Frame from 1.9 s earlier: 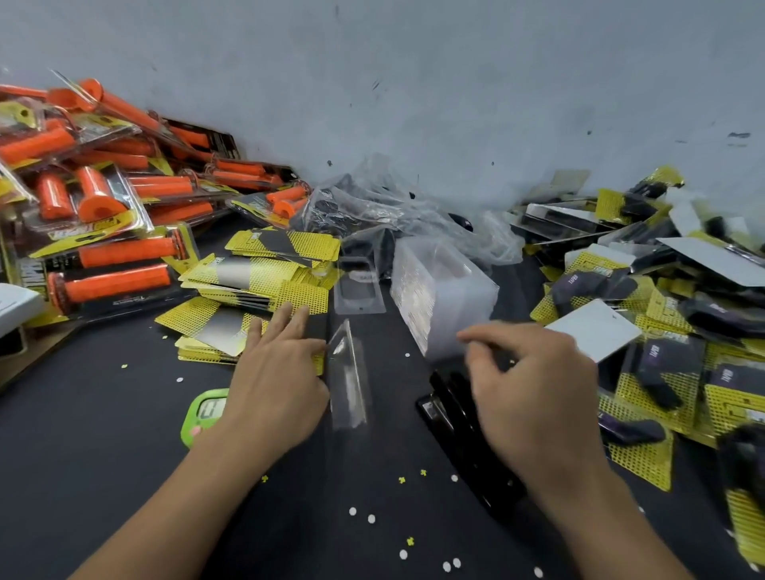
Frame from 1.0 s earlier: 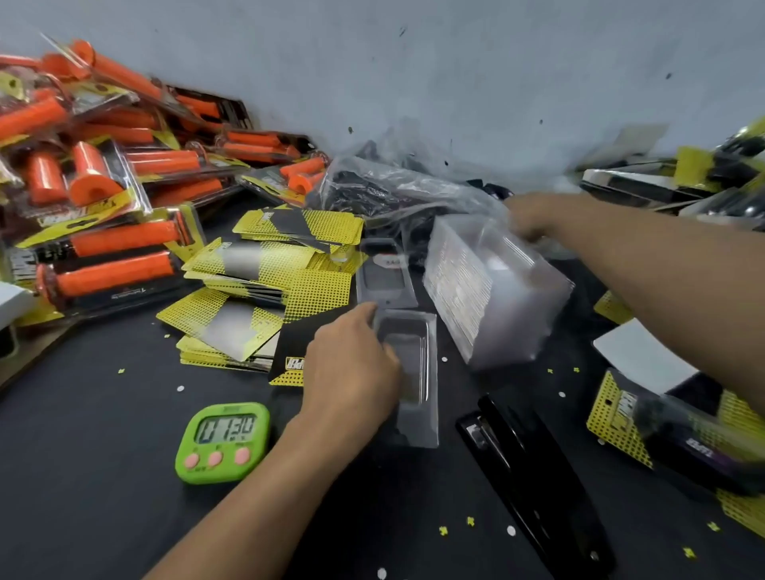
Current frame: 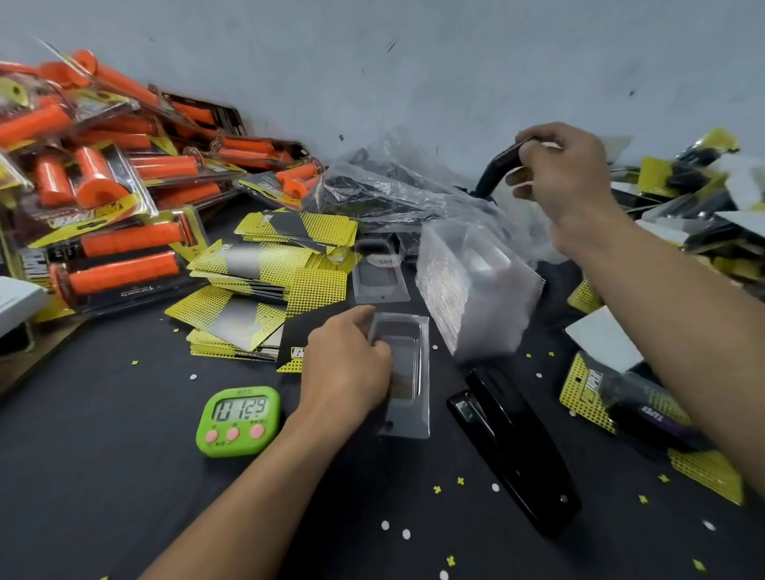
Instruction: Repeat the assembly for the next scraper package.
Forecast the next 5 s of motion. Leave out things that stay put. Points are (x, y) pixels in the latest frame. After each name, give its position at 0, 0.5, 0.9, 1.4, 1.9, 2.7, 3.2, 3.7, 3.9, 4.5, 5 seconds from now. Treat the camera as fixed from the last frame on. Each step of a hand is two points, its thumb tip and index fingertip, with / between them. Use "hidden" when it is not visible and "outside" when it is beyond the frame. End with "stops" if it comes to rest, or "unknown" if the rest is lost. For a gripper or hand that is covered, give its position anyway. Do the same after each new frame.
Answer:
clear plastic blister shell: (404, 374) (426, 424) (426, 424) (426, 424) (426, 424) (404, 396) (418, 420) (406, 420) (406, 419) (399, 422) (451, 443)
black angled scraper: (500, 167) (421, 344) (428, 350) (424, 328) (434, 348) (420, 383) (421, 408) (417, 393) (418, 395) (407, 416) (437, 440)
yellow and black backing card: (311, 316) (311, 316) (311, 316) (311, 316) (311, 316) (311, 316) (311, 316) (323, 309) (328, 300) (327, 314) (456, 327)
left hand: (372, 339)/(366, 301) (398, 328)/(418, 316) (424, 369)/(428, 330) (411, 326)/(429, 345) (397, 320)/(417, 365) (384, 360)/(377, 316) (351, 328)/(346, 301) (316, 360)/(334, 319) (331, 374)/(340, 306) (321, 346)/(342, 325) (427, 346)/(443, 340)
right hand: (529, 153)/(515, 144) (454, 314)/(446, 306) (458, 339)/(460, 313) (422, 369)/(446, 269) (424, 372)/(437, 289) (412, 390)/(426, 382) (458, 377)/(435, 369) (418, 385)/(435, 389) (429, 395)/(429, 398) (424, 409)/(421, 403) (493, 292)/(453, 363)

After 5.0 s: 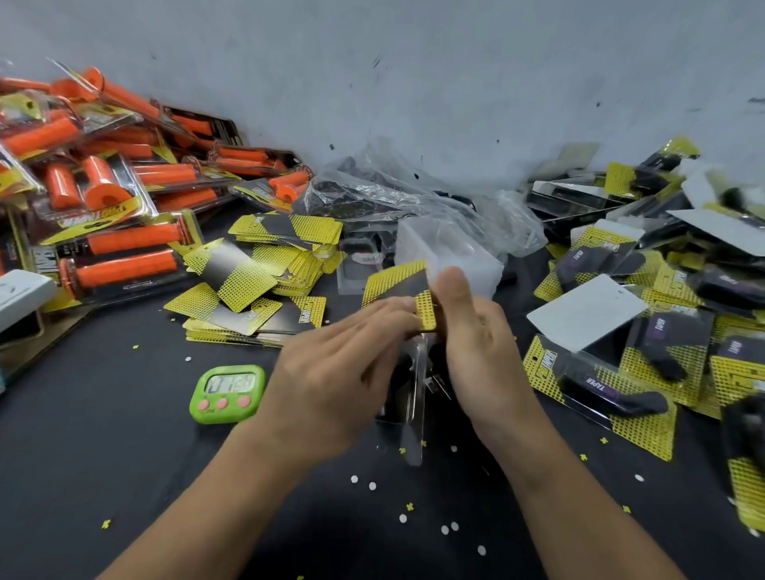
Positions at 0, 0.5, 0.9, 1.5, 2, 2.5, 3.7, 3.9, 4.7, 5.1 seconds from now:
clear plastic blister shell: (408, 401) (398, 402) (372, 354) (356, 328) (350, 328) (351, 326) (366, 319) (364, 320) (367, 311) (358, 309)
black angled scraper: (396, 398) (396, 394) (364, 349) (341, 326) (339, 327) (341, 326) (352, 320) (350, 323) (363, 321) (356, 305)
yellow and black backing card: (400, 293) (451, 279) (427, 306) (367, 402) (368, 401) (365, 406) (388, 389) (380, 392) (345, 449) (382, 464)
left hand: (388, 319)/(402, 314) (395, 373)/(373, 334) (352, 335)/(299, 292) (327, 344)/(316, 322) (320, 342)/(319, 323) (317, 341)/(309, 315) (341, 345)/(316, 270) (339, 346)/(319, 271) (331, 338)/(342, 299) (323, 335)/(336, 297)
right hand: (435, 267)/(413, 336) (449, 312)/(423, 272) (426, 353)/(391, 280) (357, 424)/(382, 398) (354, 413)/(380, 397) (352, 440)/(358, 368) (361, 404)/(382, 407) (352, 419)/(373, 394) (374, 407)/(385, 376) (375, 401)/(353, 421)

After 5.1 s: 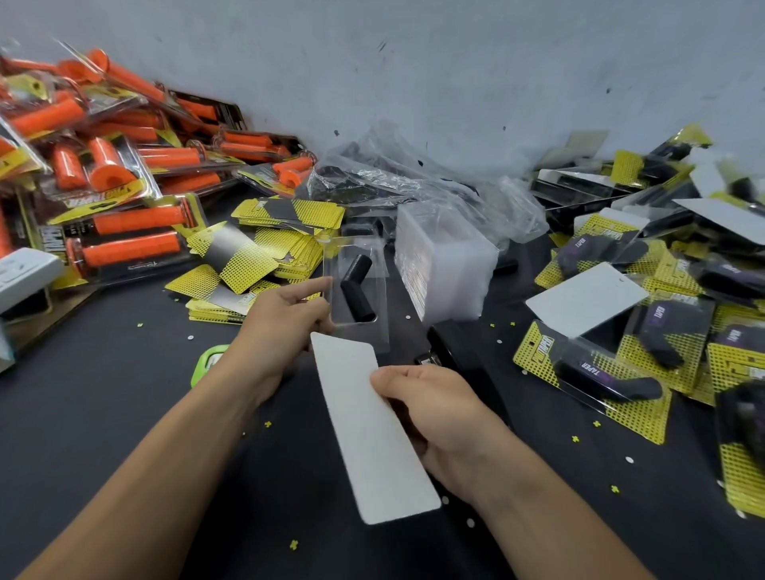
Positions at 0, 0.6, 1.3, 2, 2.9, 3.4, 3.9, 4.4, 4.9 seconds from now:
clear plastic blister shell: (357, 291) (367, 308) (380, 306) hidden (352, 353) (368, 345) (365, 344) (365, 327) (362, 303)
black angled scraper: (355, 287) (367, 312) (376, 308) hidden (353, 340) (366, 332) (365, 333) (365, 318) (355, 294)
yellow and black backing card: (371, 428) (369, 423) (368, 408) (349, 351) (343, 346) (371, 345) (366, 344) (363, 325) (364, 302)
black stapler: (466, 362) (466, 362) (466, 362) (466, 362) (466, 362) (466, 362) (431, 371) (398, 391) (392, 408)
left hand: (322, 316)/(335, 280) (335, 349)/(344, 306) (353, 333)/(353, 288) (326, 279)/(326, 299) (348, 306)/(372, 302) (364, 304)/(383, 302) (364, 311)/(367, 311) (354, 295)/(315, 297) (333, 275)/(351, 278)
right hand: (371, 379)/(348, 397) (399, 378)/(386, 395) (369, 380)/(357, 372) (358, 397)/(345, 400) (370, 399)/(362, 370) (379, 383)/(375, 391) (465, 319)/(470, 319) (369, 389)/(421, 373) (389, 358)/(385, 386)

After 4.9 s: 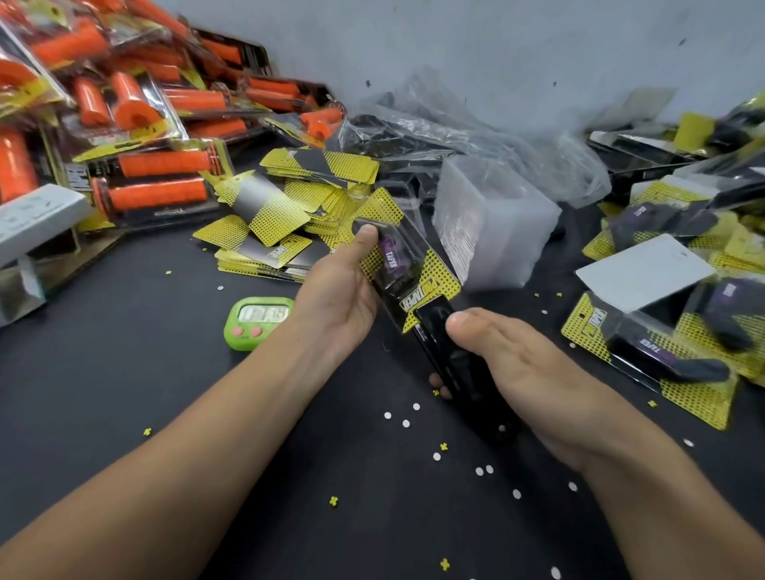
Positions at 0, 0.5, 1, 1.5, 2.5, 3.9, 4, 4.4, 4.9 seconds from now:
clear plastic blister shell: (400, 263) (399, 264) (392, 274) (391, 274) (402, 278) (409, 280) (411, 280) (415, 286) (411, 308)
black angled scraper: (393, 254) (395, 254) (388, 261) (382, 256) (401, 267) (408, 267) (410, 267) (413, 271) (416, 295)
yellow and black backing card: (403, 262) (402, 262) (389, 274) (390, 273) (397, 279) (402, 283) (405, 283) (410, 286) (413, 308)
black stapler: (464, 368) (458, 368) (468, 370) (466, 386) (459, 377) (457, 376) (459, 379) (463, 386) (502, 341)
left hand: (373, 230)/(389, 236) (382, 223)/(360, 236) (383, 214)/(367, 230) (366, 215)/(367, 240) (384, 227)/(373, 264) (401, 224)/(386, 259) (402, 226)/(384, 265) (406, 225)/(387, 261) (415, 273)/(425, 263)
right hand: (445, 318)/(429, 350) (430, 325)/(427, 350) (469, 306)/(410, 368) (456, 320)/(412, 390) (446, 315)/(405, 367) (441, 316)/(404, 357) (435, 316)/(407, 357) (433, 320)/(411, 363) (530, 286)/(523, 273)

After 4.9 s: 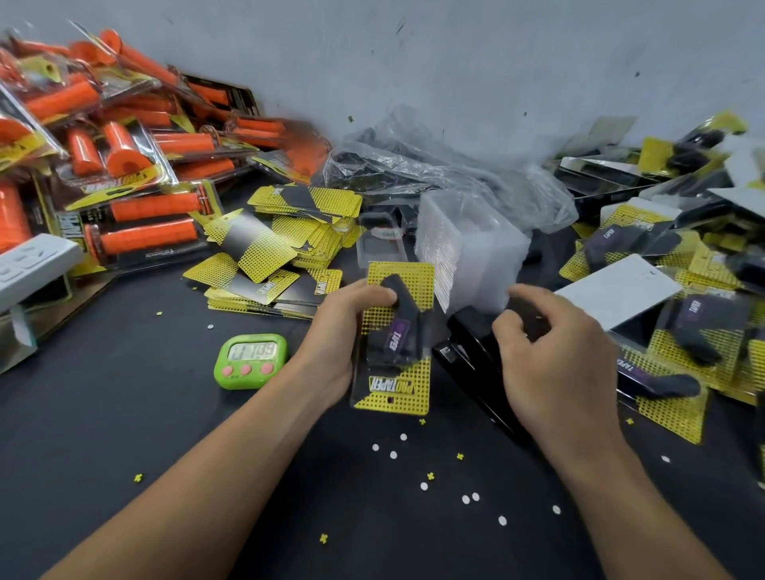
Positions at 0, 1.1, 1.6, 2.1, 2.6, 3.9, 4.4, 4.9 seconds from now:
clear plastic blister shell: (393, 338) (385, 336) (379, 351) hidden hidden hidden hidden hidden
black angled scraper: (398, 325) (378, 327) (375, 336) hidden hidden hidden hidden hidden
yellow and black backing card: (396, 338) (389, 335) (381, 351) hidden hidden hidden hidden hidden
yellow and black backing card: hidden hidden hidden (310, 284) (330, 276) (349, 286) (351, 279) (356, 279)
left hand: (396, 305)/(405, 295) (359, 266)/(356, 288) (359, 277)/(362, 291) (389, 293)/(398, 303) (320, 299)/(327, 301) (318, 295)/(349, 279) (316, 285)/(344, 276) (325, 286)/(352, 273)
right hand: (504, 313)/(498, 300) (411, 392)/(417, 392) (398, 405)/(408, 411) (450, 300)/(443, 309) (508, 299)/(495, 282) (503, 247)/(457, 227) (480, 259)/(444, 227) (480, 222)/(445, 219)

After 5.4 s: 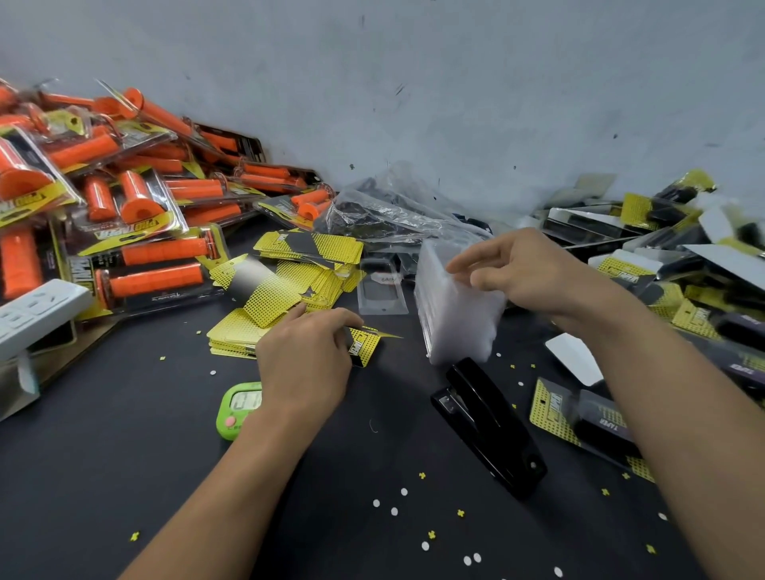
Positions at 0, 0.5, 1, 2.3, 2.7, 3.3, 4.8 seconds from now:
yellow and black backing card: (362, 330) (364, 332) (306, 306) (411, 412) stops
clear plastic blister shell: (460, 263) (456, 259) (401, 329) (371, 435) stops
left hand: (331, 335)/(356, 327) (334, 334)/(359, 326) (284, 309)/(294, 301) (343, 331)/(340, 272) (353, 341)/(343, 289) (349, 352)/(354, 318) (417, 362)/(406, 339)
right hand: (474, 283)/(449, 274) (490, 252)/(475, 249) (453, 369)/(447, 384) (511, 326)/(494, 315) (497, 226)/(485, 220) (467, 262)/(475, 276) (431, 357)/(430, 324)

